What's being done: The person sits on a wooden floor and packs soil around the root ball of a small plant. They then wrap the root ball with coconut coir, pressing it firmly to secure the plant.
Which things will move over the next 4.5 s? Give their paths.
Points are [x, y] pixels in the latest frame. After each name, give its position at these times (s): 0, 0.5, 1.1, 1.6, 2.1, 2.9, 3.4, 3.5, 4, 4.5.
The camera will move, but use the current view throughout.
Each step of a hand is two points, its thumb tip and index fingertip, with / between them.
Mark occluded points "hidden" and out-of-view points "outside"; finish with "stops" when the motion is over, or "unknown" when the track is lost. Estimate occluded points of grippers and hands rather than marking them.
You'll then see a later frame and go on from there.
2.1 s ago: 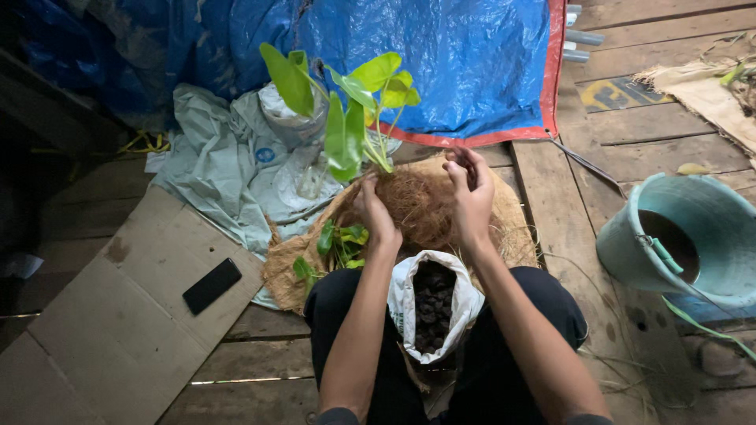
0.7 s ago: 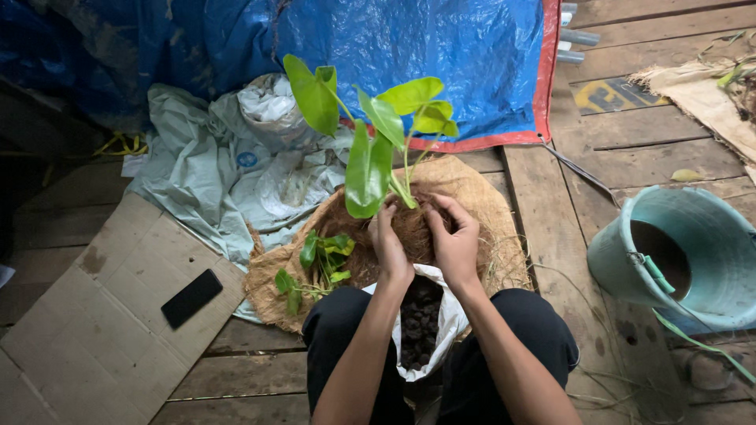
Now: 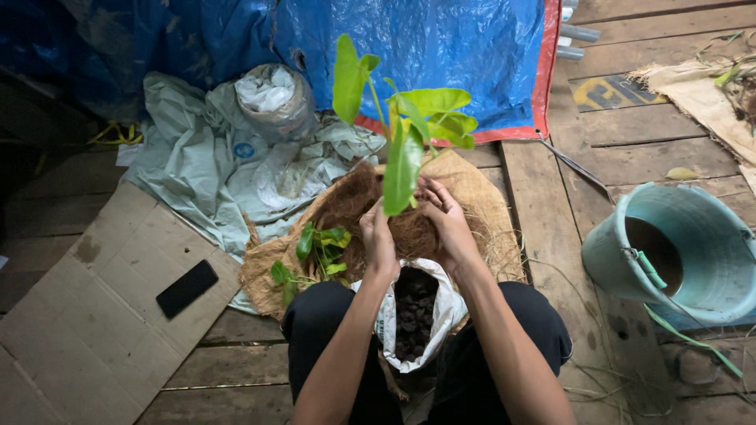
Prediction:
leafy plant with coir-wrapped root ball: [409, 203] [403, 204] [403, 203] [385, 196] [386, 200] [414, 207] [423, 206] [421, 208] [417, 208] [418, 216]
left hand: [384, 201]/[401, 196] [380, 204]/[390, 204] [376, 203]/[386, 201] [354, 201]/[363, 196] [359, 204]/[371, 194] [391, 211]/[404, 207] [403, 210]/[412, 207] [398, 210]/[407, 206] [393, 201]/[401, 207] [397, 214]/[411, 185]
right hand: [419, 206]/[419, 178] [414, 204]/[421, 179] [417, 202]/[425, 183] [432, 207]/[434, 191] [407, 232]/[408, 200] [437, 209]/[419, 205] [444, 208]/[429, 206] [437, 207]/[426, 205] stops

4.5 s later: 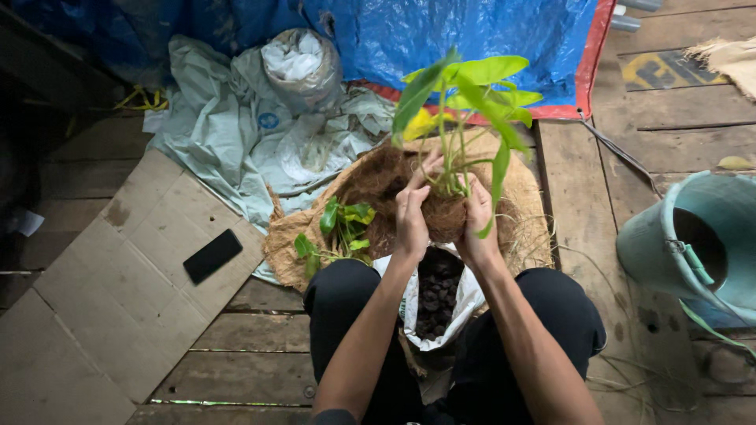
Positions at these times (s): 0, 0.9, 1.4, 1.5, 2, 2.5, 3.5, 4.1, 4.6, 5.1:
leafy plant with coir-wrapped root ball: [446, 192] [411, 172] [427, 176] [431, 175] [431, 172] [427, 175] [425, 181] [422, 179] [445, 175] [475, 167]
left hand: [425, 189]/[441, 159] [389, 178]/[404, 168] [407, 184]/[422, 170] [410, 187]/[426, 174] [409, 184]/[427, 175] [407, 187]/[423, 180] [404, 192]/[420, 183] [402, 193]/[417, 184] [423, 189]/[431, 178] [412, 187]/[408, 162]
right hand: [465, 181]/[452, 179] [466, 170]/[463, 153] [430, 199]/[435, 179] [434, 199]/[436, 182] [434, 196]/[464, 152] [426, 207]/[440, 178] [423, 207]/[437, 181] [425, 216]/[444, 172] [441, 201]/[446, 178] [467, 178]/[461, 170]

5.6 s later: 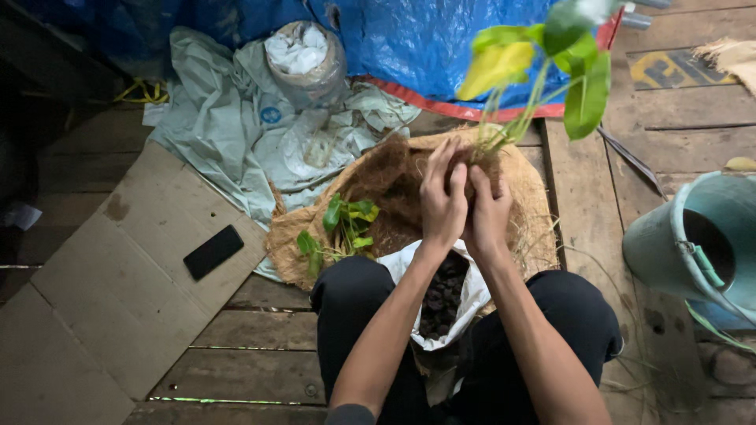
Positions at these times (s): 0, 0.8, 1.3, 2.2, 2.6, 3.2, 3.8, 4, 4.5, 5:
leafy plant with coir-wrapped root ball: [484, 153] [429, 146] [433, 131] [459, 111] [437, 131] [482, 126] [514, 147] [513, 148] [512, 148] [529, 156]
thin pale twine: [539, 238] [539, 238] [539, 238] [539, 238] [539, 238] [539, 238] [539, 238] [539, 238] [545, 241] [563, 135]
left hand: [458, 167]/[456, 141] [409, 156]/[417, 148] [415, 147]/[416, 134] [398, 113]/[408, 103] [399, 111]/[422, 108] [450, 119]/[461, 104] [494, 125]/[514, 130] [494, 131]/[509, 139] [493, 131]/[515, 140] [514, 134]/[536, 148]
right hand: [475, 170]/[473, 160] [459, 159]/[485, 122] [433, 156]/[450, 127] [458, 119]/[441, 114] [440, 148]/[434, 134] [494, 134]/[482, 142] [565, 162]/[553, 162] [539, 251]/[545, 242] [534, 255]/[538, 258] [559, 145]/[559, 137]

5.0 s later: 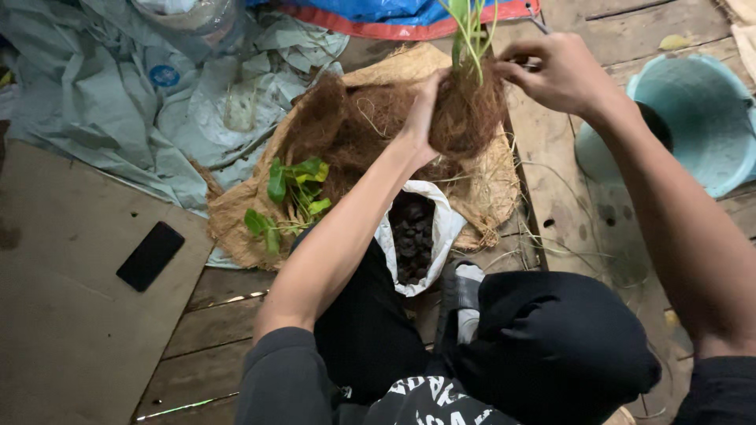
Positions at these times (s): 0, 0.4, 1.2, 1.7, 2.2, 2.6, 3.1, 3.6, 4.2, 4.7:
leafy plant with coir-wrapped root ball: [469, 89] [457, 69] [329, 51] [332, 59] [448, 72] [378, 41] [391, 49] [426, 56] [405, 56] [405, 69]
thin pale twine: [501, 100] [502, 99] [403, 148] [451, 118] [493, 93] [423, 132] [474, 86] [498, 40] [509, 94] hidden
left hand: [447, 65]/[475, 77] [424, 46]/[464, 61] [283, 49]/[323, 23] [292, 67]/[334, 57] [411, 60]/[453, 59] [334, 34]/[376, 18] [349, 43]/[397, 33] [383, 56]/[435, 50] [367, 50]/[409, 43] [370, 44]/[431, 44]
right hand: [500, 71]/[499, 60] [514, 59]/[518, 50] [426, 200]/[426, 185] unknown

